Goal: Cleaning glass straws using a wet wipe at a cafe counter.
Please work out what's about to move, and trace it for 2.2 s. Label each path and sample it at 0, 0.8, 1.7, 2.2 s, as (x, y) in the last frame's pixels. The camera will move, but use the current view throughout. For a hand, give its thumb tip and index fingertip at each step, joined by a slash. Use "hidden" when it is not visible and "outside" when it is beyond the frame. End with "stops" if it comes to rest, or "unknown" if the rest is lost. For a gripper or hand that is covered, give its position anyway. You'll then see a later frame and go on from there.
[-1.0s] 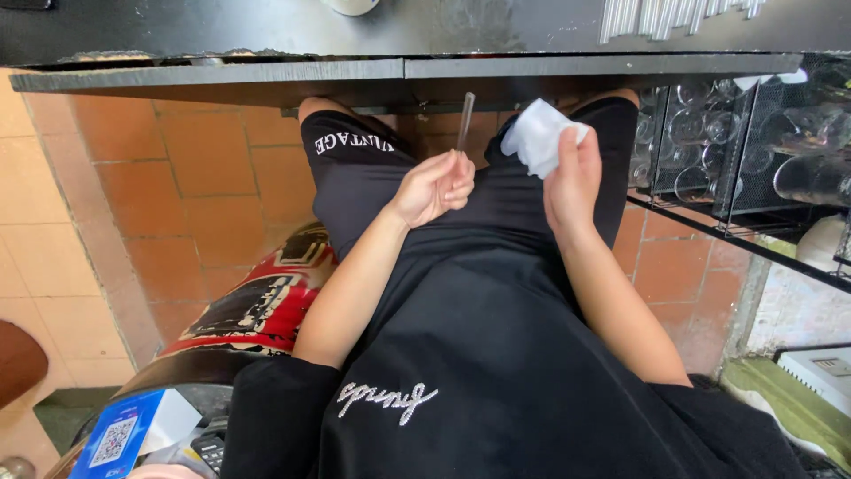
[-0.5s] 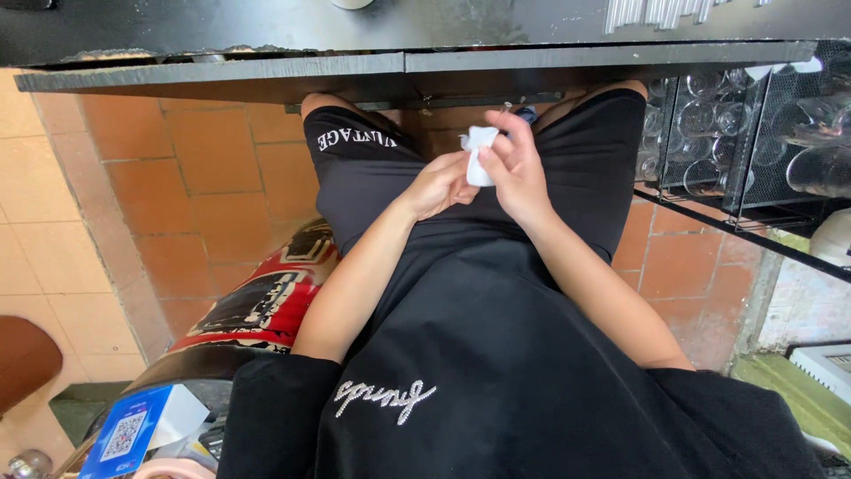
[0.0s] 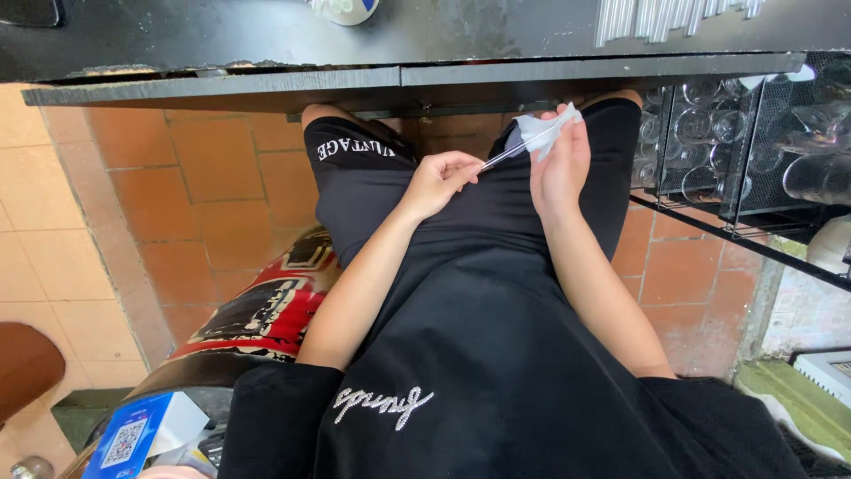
clear glass straw: (512, 150) (504, 158) (502, 154) (488, 148)
white wet wipe: (545, 130) (541, 138) (541, 144) (528, 136)
left hand: (476, 170)/(483, 167) (479, 170)/(482, 180) (479, 174)/(465, 174) (465, 150)/(465, 170)
right hand: (571, 121)/(560, 107) (564, 125)/(550, 119) (550, 122)/(544, 115) (542, 119)/(533, 108)

